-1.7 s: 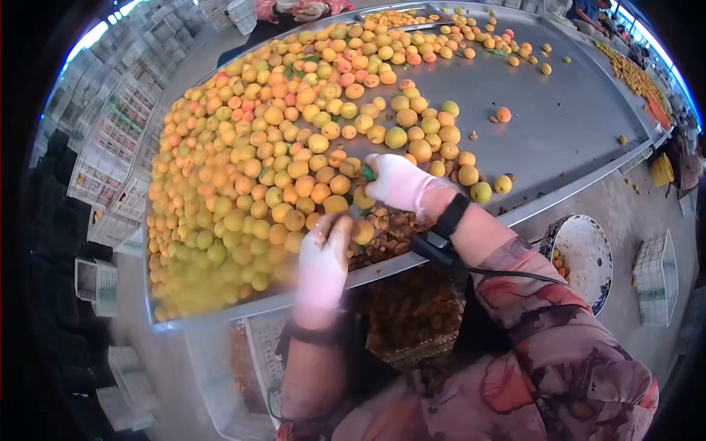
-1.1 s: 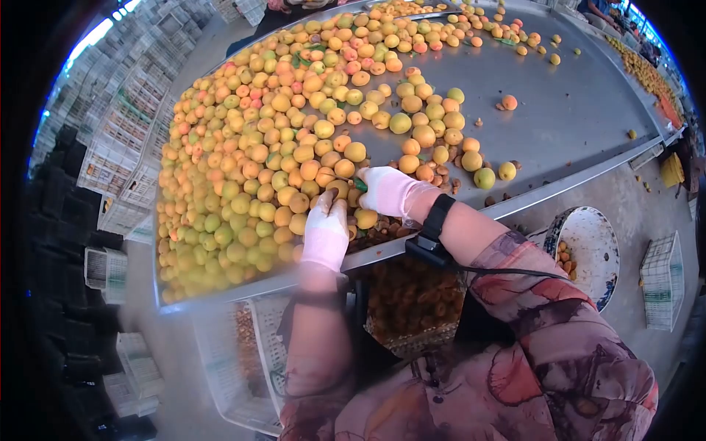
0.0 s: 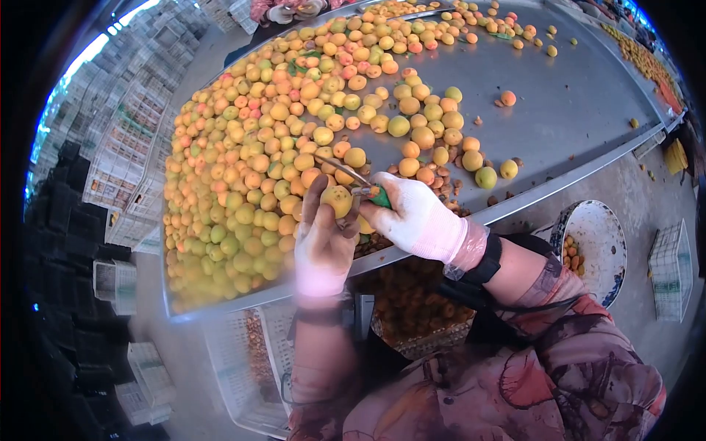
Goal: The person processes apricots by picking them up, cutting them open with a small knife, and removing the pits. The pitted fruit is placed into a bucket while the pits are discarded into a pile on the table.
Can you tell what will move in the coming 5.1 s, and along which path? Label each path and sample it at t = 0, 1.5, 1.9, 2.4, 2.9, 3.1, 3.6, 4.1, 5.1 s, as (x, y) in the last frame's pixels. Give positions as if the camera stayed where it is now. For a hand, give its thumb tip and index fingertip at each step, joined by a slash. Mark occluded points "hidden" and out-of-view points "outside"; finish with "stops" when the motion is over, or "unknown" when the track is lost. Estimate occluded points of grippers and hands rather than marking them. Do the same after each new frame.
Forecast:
small curved knife with green handle: (370, 189) (370, 190) (375, 201) (377, 209) (373, 206) (371, 205) (367, 210) (369, 176) hidden
yellow apricot with dark specks: (336, 201) (340, 200) (348, 197) (351, 204) (351, 197) (352, 195) (344, 197) (356, 200) hidden
left hand: (320, 207)/(327, 180) (327, 205)/(329, 173) (341, 202)/(332, 172) (359, 213)/(313, 174) (348, 198)/(347, 182) (343, 197)/(345, 182) (328, 198)/(341, 186) (348, 197)/(350, 185) (368, 208)/(362, 196)
right hand: (368, 210)/(373, 197) (378, 233)/(375, 228) (385, 221)/(386, 205) (393, 226)/(391, 206) (383, 228)/(386, 209) (379, 227)/(385, 211) (377, 231)/(383, 215) (367, 192)/(375, 187) (373, 201)/(384, 197)

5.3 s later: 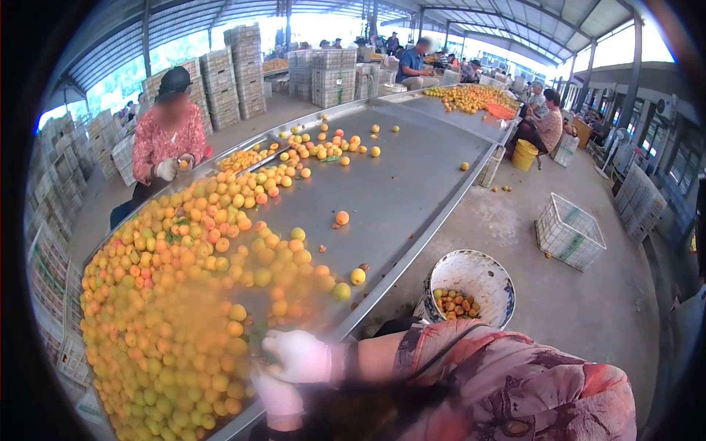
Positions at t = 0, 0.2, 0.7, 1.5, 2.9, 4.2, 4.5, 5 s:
small curved knife with green handle: hidden hidden hidden (272, 285) (279, 290) (269, 274) (266, 302) (259, 329)
red-blushed orange apricot: (276, 294) (276, 294) (276, 294) hidden hidden (275, 290) (266, 309) (250, 345)
left hand: (265, 356)/(269, 346) (269, 360)/(275, 351) (258, 362)/(262, 350) (272, 352)/(266, 347) (264, 353)/(260, 351) (318, 377)/(323, 381) (287, 359)/(299, 364) (237, 348)/(246, 336)
right hand: (267, 364)/(273, 352) (270, 380)/(272, 363) (254, 386)/(253, 373) (262, 304)/(253, 300) (266, 304)/(260, 303) (272, 295)/(277, 288) (280, 308)/(277, 302) (262, 346)/(254, 332)

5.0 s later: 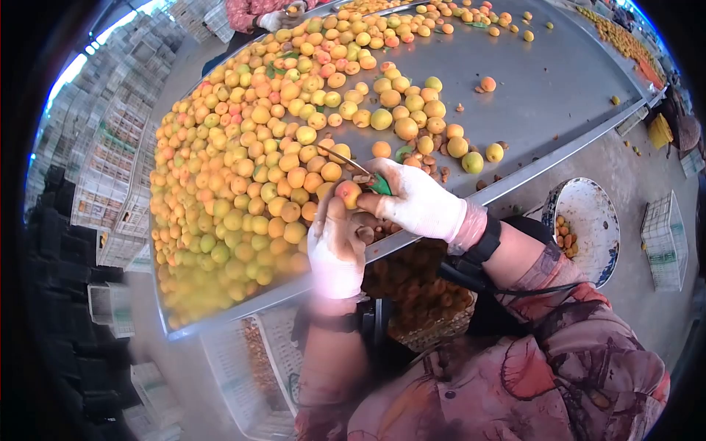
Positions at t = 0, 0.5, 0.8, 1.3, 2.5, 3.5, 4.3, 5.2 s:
small curved knife with green handle: (370, 176) (367, 188) (370, 193) (369, 194) (367, 204) (363, 208) (382, 172) (384, 172)
red-blushed orange apricot: (347, 195) (350, 195) (350, 200) (350, 204) (344, 192) (344, 197) (358, 202) (371, 209)
left hand: (333, 196)/(347, 183) (344, 198)/(348, 182) (349, 203)/(348, 187) (350, 207)/(347, 192) (335, 197)/(343, 183) (330, 197)/(345, 184) (352, 204)/(351, 196) (357, 203)/(366, 196)
right hand: (366, 200)/(361, 180) (374, 209)/(378, 195) (375, 214)/(380, 202) (372, 225)/(372, 228) (374, 227)/(380, 213) (374, 227)/(380, 210) (374, 192)/(373, 195) (377, 188)/(370, 191)

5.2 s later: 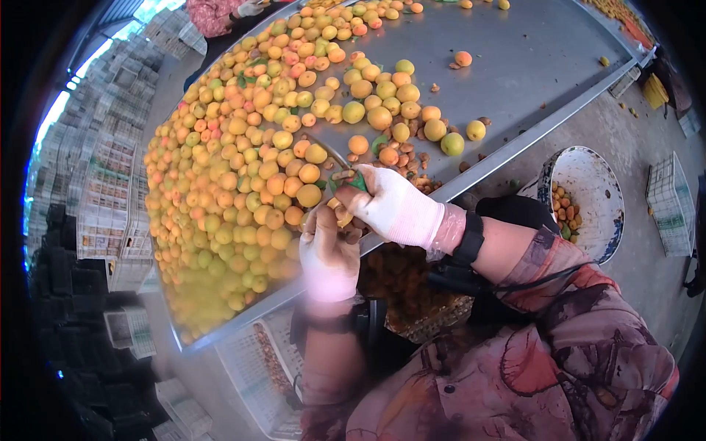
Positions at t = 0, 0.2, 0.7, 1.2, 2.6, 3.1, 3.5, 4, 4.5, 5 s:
small curved knife with green handle: (346, 172) (349, 171) (337, 201) (357, 142) (338, 198) (336, 203) (334, 199) (343, 209) (343, 208) (338, 213)
red-blushed orange apricot: (339, 212) (337, 212) (324, 219) (342, 243) hidden hidden hidden hidden hidden hidden
golden yellow apricot: hidden hidden hidden (336, 217) (320, 204) (317, 213) (307, 212) (315, 209) stops
left hand: (322, 208)/(333, 198) (315, 210)/(323, 195) (323, 208)/(328, 210) (314, 220)/(319, 217) (299, 208)/(317, 190) (305, 216)/(316, 199) (293, 219)/(308, 193) (309, 212)/(303, 191) (299, 209)/(303, 189) (301, 210)/(313, 192)
right hand: (339, 190)/(336, 193) (341, 191)/(341, 198) (343, 222)/(342, 194) (357, 173)/(368, 158) (348, 219)/(351, 195) (347, 221)/(348, 197) (343, 231)/(346, 234) (357, 225)/(361, 206) (355, 229)/(359, 207) (350, 234)/(355, 211)

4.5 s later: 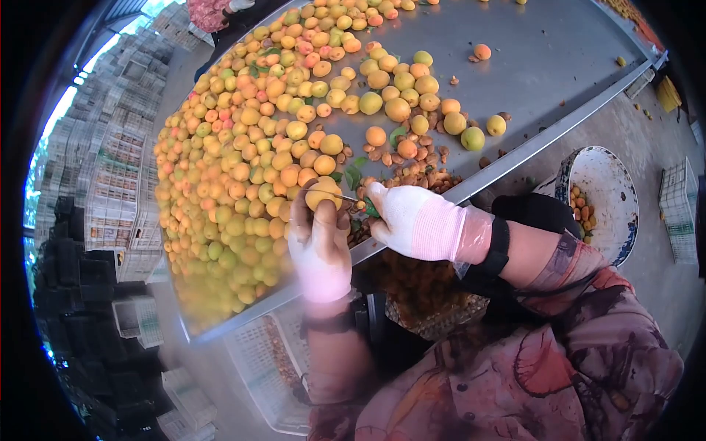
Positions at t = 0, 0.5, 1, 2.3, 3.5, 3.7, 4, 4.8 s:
small curved knife with green handle: (361, 202) (355, 207) (363, 187) (357, 191) (387, 172) (372, 173) (372, 117) (391, 112)
golden yellow apricot: (323, 196) (327, 200) (303, 203) hidden (376, 218) (357, 220) (366, 217) (372, 221)
left hand: (315, 202)/(320, 181) (317, 203)/(330, 185) (287, 208)/(299, 189) (359, 209)/(347, 215) (364, 240)/(361, 219) (361, 229)/(347, 204) (358, 212)/(362, 196) (347, 200)/(369, 200)
right hand: (373, 224)/(377, 201) (368, 229)/(374, 206) (372, 212)/(374, 202) (354, 210)/(362, 210) (376, 193)/(370, 198) (363, 194)/(356, 188) (356, 142)/(348, 151) (367, 147)/(369, 139)

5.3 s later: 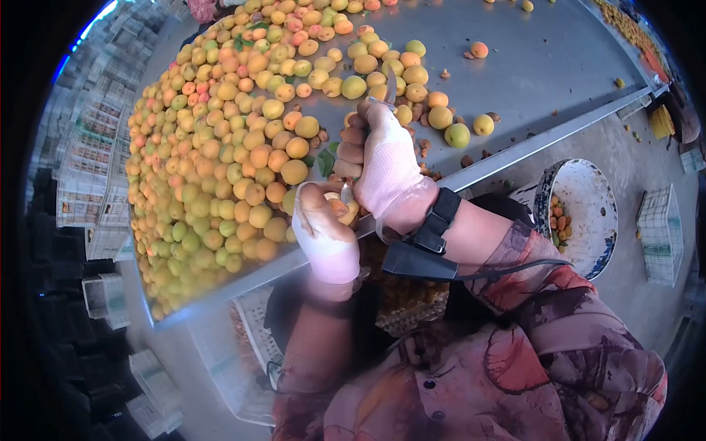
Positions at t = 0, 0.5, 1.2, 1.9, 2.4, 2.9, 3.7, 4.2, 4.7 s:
small curved knife with green handle: (384, 105) (312, 199) (437, 97) (356, 156) (349, 173) (347, 184) (346, 180) (347, 183) (340, 186)
greenish yellow apricot: (440, 118) (440, 118) (441, 117) (328, 176) (323, 180) (321, 191) (310, 177) stops
left hand: (326, 189)/(334, 185) (258, 195)/(297, 172) (397, 241)/(398, 239) (301, 181)/(330, 160) (323, 188)/(325, 167) (315, 195)/(321, 170) (299, 181)/(304, 158) (322, 186)/(287, 156) (315, 185)/(312, 169)
right hand: (365, 107)/(363, 124) (327, 222)/(320, 196) (442, 114)/(446, 103) (349, 184)/(341, 151) (357, 194)/(361, 174) (348, 200)/(354, 179) (354, 201)/(357, 180) (359, 204)/(364, 183) (349, 209)/(357, 190)

